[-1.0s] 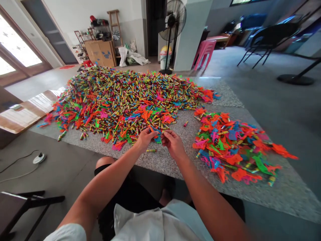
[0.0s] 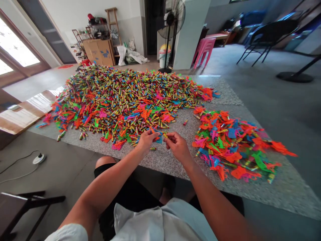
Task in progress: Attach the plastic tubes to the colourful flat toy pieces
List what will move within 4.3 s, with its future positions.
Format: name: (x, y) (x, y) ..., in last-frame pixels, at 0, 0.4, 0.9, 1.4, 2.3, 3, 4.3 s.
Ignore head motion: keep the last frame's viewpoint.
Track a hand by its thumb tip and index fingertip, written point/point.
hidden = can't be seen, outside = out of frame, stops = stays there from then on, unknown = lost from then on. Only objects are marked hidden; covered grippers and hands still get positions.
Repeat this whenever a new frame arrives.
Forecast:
blue flat toy piece: (159, 137) (168, 144) (240, 148) hidden hidden hidden hidden
yellow striped plastic tube: (166, 137) (174, 147) (249, 150) hidden hidden hidden hidden
green flat toy piece: hidden hidden (157, 137) (151, 132) (165, 144) (162, 150) (246, 144)
striped plastic tube: hidden hidden hidden (154, 143) (168, 137) (173, 147) hidden
left hand: (161, 132)/(158, 134) (172, 141)/(168, 144) (153, 137)/(154, 133) (153, 130)/(151, 129) (164, 139)/(164, 140) (164, 143)/(160, 146) (156, 129)/(155, 124)
right hand: (164, 138)/(165, 138) (173, 149)/(174, 149) (250, 147)/(254, 150) (153, 152)/(151, 148) (171, 139)/(172, 137) (172, 150)/(169, 148) unknown

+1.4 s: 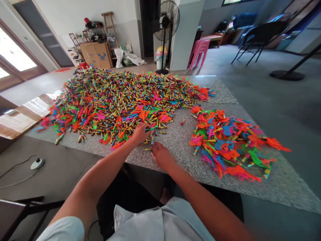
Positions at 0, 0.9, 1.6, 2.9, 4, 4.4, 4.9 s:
green flat toy piece: (149, 132) (163, 144) (160, 149) (240, 141) hidden hidden hidden
striped plastic tube: (152, 143) (166, 136) (171, 146) hidden hidden hidden hidden
pink flat toy piece: hidden hidden hidden hidden (153, 123) (157, 130) (157, 129)
left hand: (151, 131)/(149, 130) (162, 139)/(162, 140) (162, 143)/(158, 146) (154, 129)/(153, 124) (157, 124)/(154, 126) (162, 130)/(159, 131) (163, 130)/(158, 131)
right hand: (152, 152)/(150, 148) (169, 138)/(169, 137) (169, 149)/(167, 147) unknown

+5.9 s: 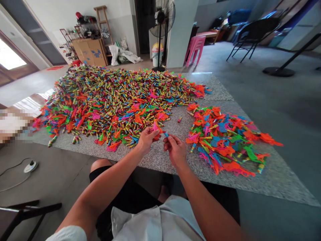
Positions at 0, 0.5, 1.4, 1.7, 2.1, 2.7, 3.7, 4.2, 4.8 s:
pink flat toy piece: (156, 129) (158, 129) (220, 125) hidden hidden hidden hidden hidden hidden
blue-tipped plastic tube: (167, 135) (168, 135) (216, 137) hidden hidden hidden hidden hidden hidden
orange flat toy piece: hidden hidden (141, 115) (137, 106) (140, 110) (155, 128) (156, 138) (156, 141) (158, 151)
green and gold plastic tube: hidden hidden hidden hidden (159, 131) (167, 126) (162, 132) (164, 135) (168, 146)
left hand: (161, 129)/(157, 130) (162, 129)/(158, 131) (151, 122)/(151, 120) (146, 116)/(144, 112) (140, 110)/(139, 110) (156, 129)/(154, 129) (158, 135)/(156, 139) (158, 138)/(154, 142) (162, 150)/(160, 150)
right hand: (169, 135)/(167, 134) (170, 136)/(168, 135) (218, 134)/(215, 136) (178, 130)/(177, 129) (161, 132)/(160, 133) (162, 125)/(164, 123) (162, 132)/(162, 130) (161, 135)/(161, 132) (168, 149)/(165, 147)

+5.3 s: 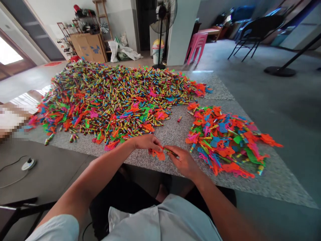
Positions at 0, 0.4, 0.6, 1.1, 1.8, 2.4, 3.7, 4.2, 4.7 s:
orange flat toy piece: (159, 155) (191, 133) (246, 131) hidden hidden hidden hidden hidden hidden
green and gold plastic tube: (170, 152) (201, 139) (234, 132) hidden hidden hidden hidden hidden hidden
short red plastic tube: (179, 119) (179, 119) (179, 119) (180, 120) (155, 124) (160, 127) hidden hidden hidden
orange flat toy piece: (148, 128) (148, 128) (148, 128) (158, 112) (142, 116) (150, 123) hidden hidden hidden
left hand: (163, 153)/(160, 153) (158, 127)/(157, 127) (150, 118)/(149, 116) (160, 116)/(160, 117) (147, 124)/(146, 127) (154, 125)/(149, 131) (147, 117)/(145, 114) (148, 131)/(150, 124) (144, 125)/(141, 125)
right hand: (168, 152)/(162, 147) (196, 140)/(195, 137) (236, 134)/(231, 132) (180, 121)/(179, 122) (154, 125)/(155, 128) (161, 129)/(162, 127) (160, 130)/(159, 129) (155, 124)/(156, 121) (155, 121)/(157, 122)

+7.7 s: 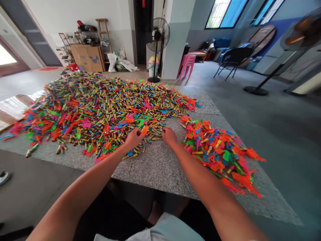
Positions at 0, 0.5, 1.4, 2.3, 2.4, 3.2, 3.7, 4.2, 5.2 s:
orange flat toy piece: (144, 131) (119, 142) (124, 156) (124, 156) (124, 156) hidden hidden (143, 150) (132, 141)
green flat toy piece: hidden (142, 123) (136, 137) (131, 142) (131, 142) (140, 147) (145, 151) (210, 132) hidden
striped plastic tube: hidden hidden (145, 139) (142, 144) (142, 144) (148, 148) (151, 152) (203, 140) hidden
left hand: (144, 135)/(141, 135) (124, 140)/(122, 141) (135, 137)/(132, 139) (136, 145)/(136, 145) (137, 146)/(136, 146) (145, 154)/(145, 155) (149, 158)/(149, 160) (144, 143)/(141, 138) (139, 140)/(138, 141)
right hand: (163, 131)/(161, 130) (139, 129)/(140, 125) (144, 138)/(144, 142) (141, 145)/(141, 145) (142, 145)/(141, 144) (149, 146)/(150, 148) (150, 150)/(151, 153) (207, 138)/(205, 139) (147, 136)/(148, 139)

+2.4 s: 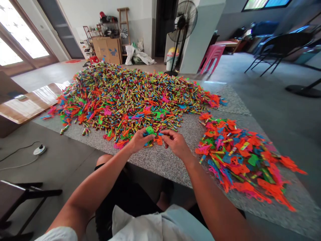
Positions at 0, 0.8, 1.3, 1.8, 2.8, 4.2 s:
orange flat toy piece: (159, 141) hidden hidden (160, 140) (153, 129) (158, 134)
green flat toy piece: (150, 131) (158, 137) (162, 142) (237, 132) hidden hidden
striped plastic tube: (161, 135) (167, 139) (169, 143) (227, 139) hidden hidden
left hand: (157, 135)/(154, 136) (164, 144)/(162, 145) (166, 149)/(165, 151) (160, 135)/(157, 131) (156, 131)/(155, 133) (162, 137)/(157, 141)
right hand: (161, 136)/(160, 134) (168, 137)/(168, 139) (168, 141)/(168, 145) (232, 138)/(229, 139) (164, 128)/(165, 132) (167, 136)/(166, 135)

